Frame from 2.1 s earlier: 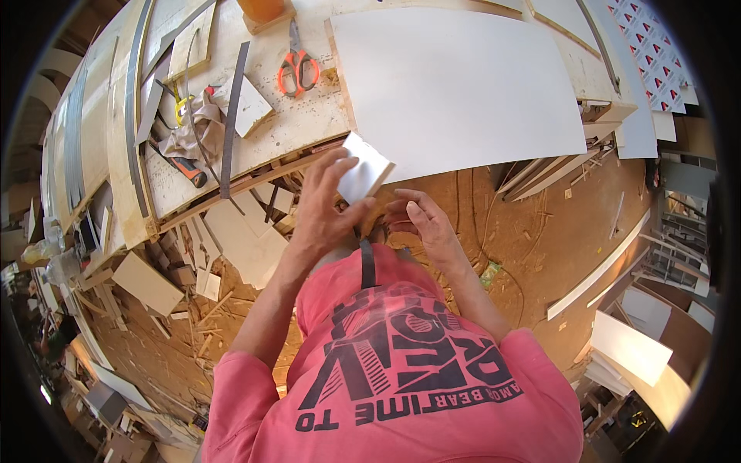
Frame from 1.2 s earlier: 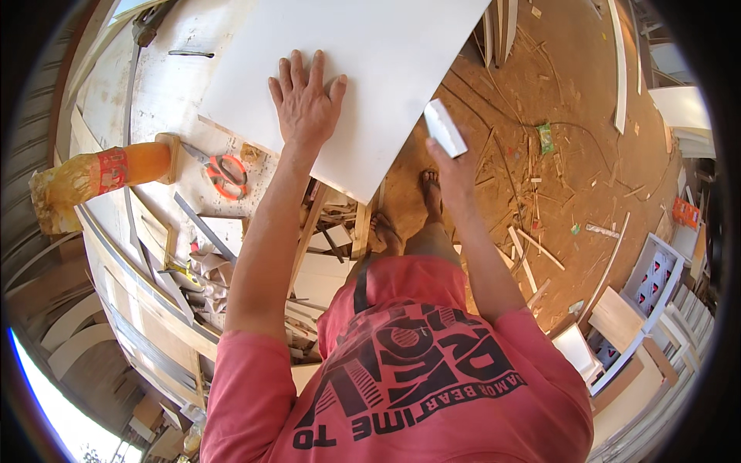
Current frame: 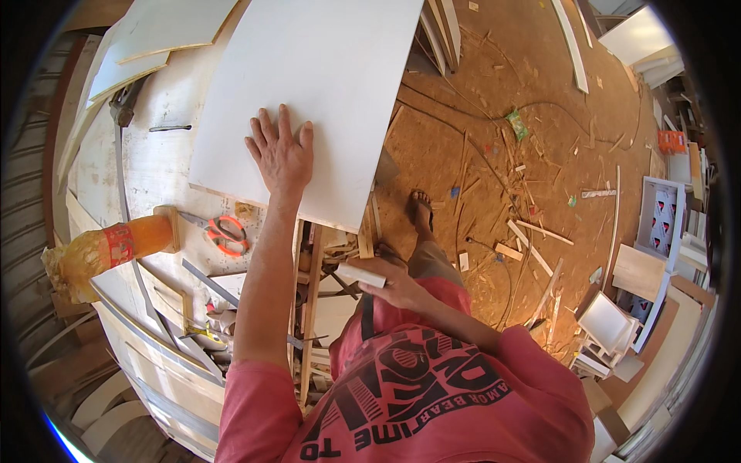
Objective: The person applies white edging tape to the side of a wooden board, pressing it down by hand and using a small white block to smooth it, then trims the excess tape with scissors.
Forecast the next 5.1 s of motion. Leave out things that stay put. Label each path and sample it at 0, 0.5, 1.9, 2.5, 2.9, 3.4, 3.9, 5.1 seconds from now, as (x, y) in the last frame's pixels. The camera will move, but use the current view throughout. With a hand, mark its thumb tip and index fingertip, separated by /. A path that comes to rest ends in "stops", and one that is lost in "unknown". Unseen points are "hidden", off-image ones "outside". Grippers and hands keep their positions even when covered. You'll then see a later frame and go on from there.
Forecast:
small white block: (361, 274) (401, 179) (432, 70) (438, 56) outside (397, 175) (409, 153) outside
left hand: (307, 126)/(280, 107) (309, 135)/(282, 114) (338, 33)/(317, 19) (338, 32)/(312, 21) (339, 33)/(316, 17) (335, 28)/(315, 16) (336, 105)/(315, 79) (339, 122)/(314, 94)
right hand: (368, 278)/(363, 253) (398, 192)/(388, 167) (424, 86)/(421, 70) (429, 73)/(426, 65) (432, 8)/outside (399, 178)/(388, 148) (398, 172)/(405, 148) outside

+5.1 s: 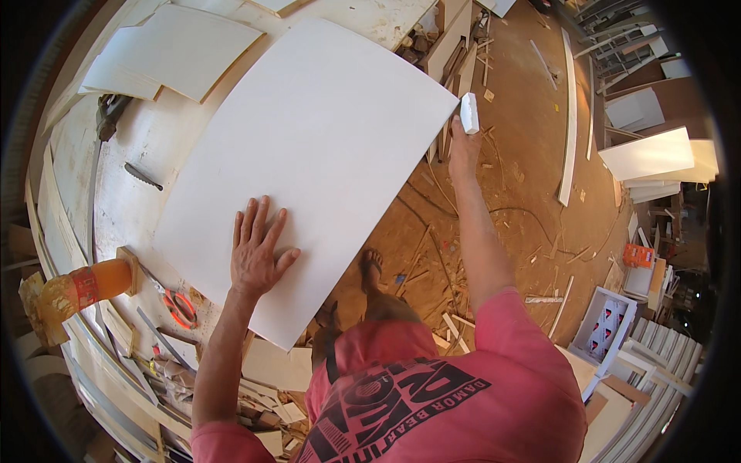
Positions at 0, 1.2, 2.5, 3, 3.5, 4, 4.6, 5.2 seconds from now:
small white block: (469, 113) (271, 398) (173, 401) stops
large white laminated board: (303, 174) (303, 174) (345, 158) (334, 168) (337, 170) (352, 171) (329, 153) (327, 146)
left hand: (297, 249)/(281, 210) (281, 380)/(282, 363) (201, 311)/(189, 296) (228, 248)/(211, 236) (228, 237)/(216, 231) (247, 259)/(223, 238) (291, 291)/(299, 275) (281, 292)/(286, 279)
right hand: (456, 116)/(462, 109) (287, 375)/(292, 347) (430, 216)/(421, 210) (416, 223)/(409, 216) (425, 212)/(416, 205) (420, 218)/(411, 207) (356, 242)/(349, 237) (446, 79)/(448, 80)

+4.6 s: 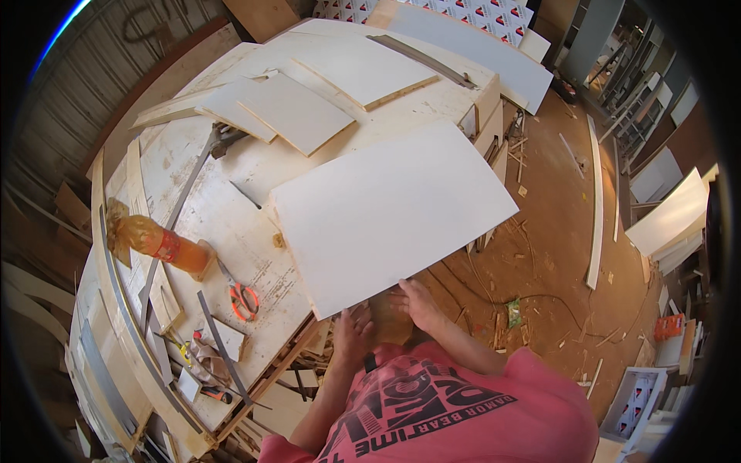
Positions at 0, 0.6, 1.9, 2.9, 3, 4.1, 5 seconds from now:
large white laminated board: (391, 214) (392, 207) (391, 185) (364, 195) stops
left hand: (344, 312)/(351, 305) (334, 314)/(339, 309) (297, 199)/(286, 207) (241, 367)/(221, 362) (236, 367)/(217, 362) (141, 435)/(141, 434) (132, 423)/(134, 428)
right hand: (403, 282)/(397, 282) (477, 169)/(480, 171) (488, 226)/(474, 230) (503, 250)/(501, 252) (504, 253)/(502, 255) (393, 359)/(399, 356) (404, 385)/(398, 369)

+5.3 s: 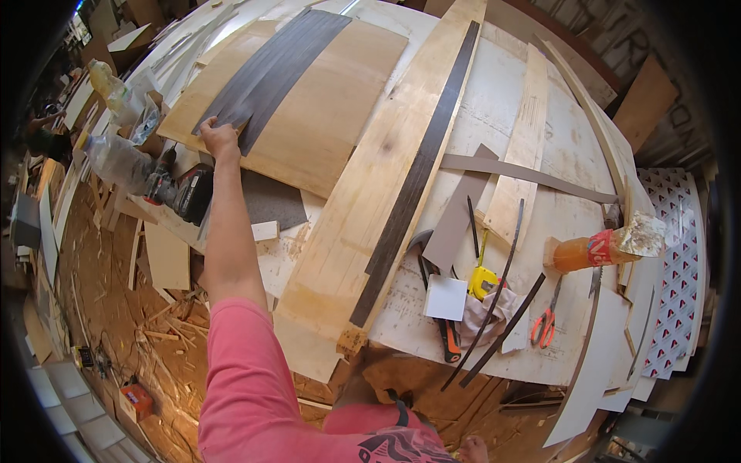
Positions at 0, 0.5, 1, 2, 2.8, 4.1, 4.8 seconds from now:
long dark edging strip: (266, 73) (272, 12) (307, 22) hidden (606, 447) outside (568, 459)
long dark edging strip: (259, 69) (270, 9) (306, 16) hidden outside (414, 234) (502, 316)
left hand: (225, 126)/(212, 117) (228, 22)/(209, 14) (293, 8)/outside unknown
right hand: (462, 451)/(470, 438) (461, 446)/(471, 432) (451, 440)/(453, 435) outside unknown

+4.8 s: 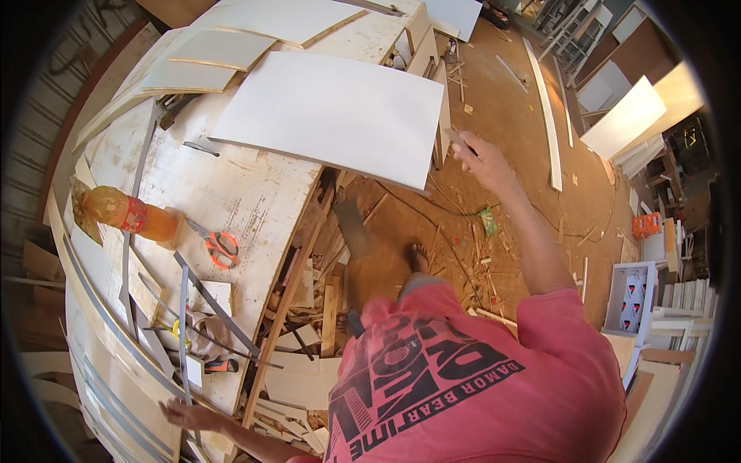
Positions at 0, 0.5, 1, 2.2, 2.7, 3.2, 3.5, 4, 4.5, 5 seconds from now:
long dark edging strip: (459, 141) (413, 177) (425, 157) (429, 150) (424, 151) (422, 154) (421, 153) (420, 153) (418, 154) (420, 148)
left hand: (172, 404)/(163, 400) (414, 175)/(405, 174) (417, 151)/(410, 155) (415, 186)/(410, 188) (410, 188)/(404, 190) (409, 189)/(402, 190) (409, 190)/(403, 189) (407, 190)/(402, 190) (415, 194)/(405, 200) (415, 194)/(407, 201)
right hand: (456, 148)/(452, 142) (432, 172)/(424, 170) (437, 152)/(424, 152) (441, 131)/(431, 135) (433, 132)/(426, 134) stops

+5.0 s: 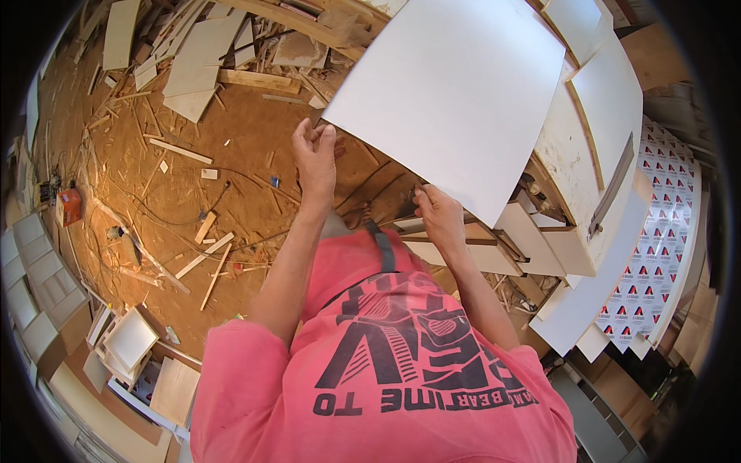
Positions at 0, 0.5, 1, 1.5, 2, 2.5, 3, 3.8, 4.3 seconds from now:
long dark edging strip: (405, 170) (403, 173) (413, 180) (410, 179) (412, 181) (404, 179) (389, 169) hidden hidden
short dark edging offcut: hidden hidden hidden hidden hidden hidden (491, 225) (561, 126) outside
left hand: (331, 130)/(329, 126) (382, 148)/(382, 156) (377, 149)/(377, 155) (372, 147)/(373, 153) (460, 234)/(464, 221) (477, 224)/(484, 218) (480, 224)/(490, 219) (506, 164)/(515, 144) outside
right hand: (420, 191)/(421, 195) (417, 194)/(421, 193) (477, 241)/(477, 237) (478, 233)/(477, 232) (477, 232)/(479, 230) (478, 232)/(480, 232) (495, 233)/(490, 234) (635, 106)/(641, 78) (404, 72)/(427, 69)

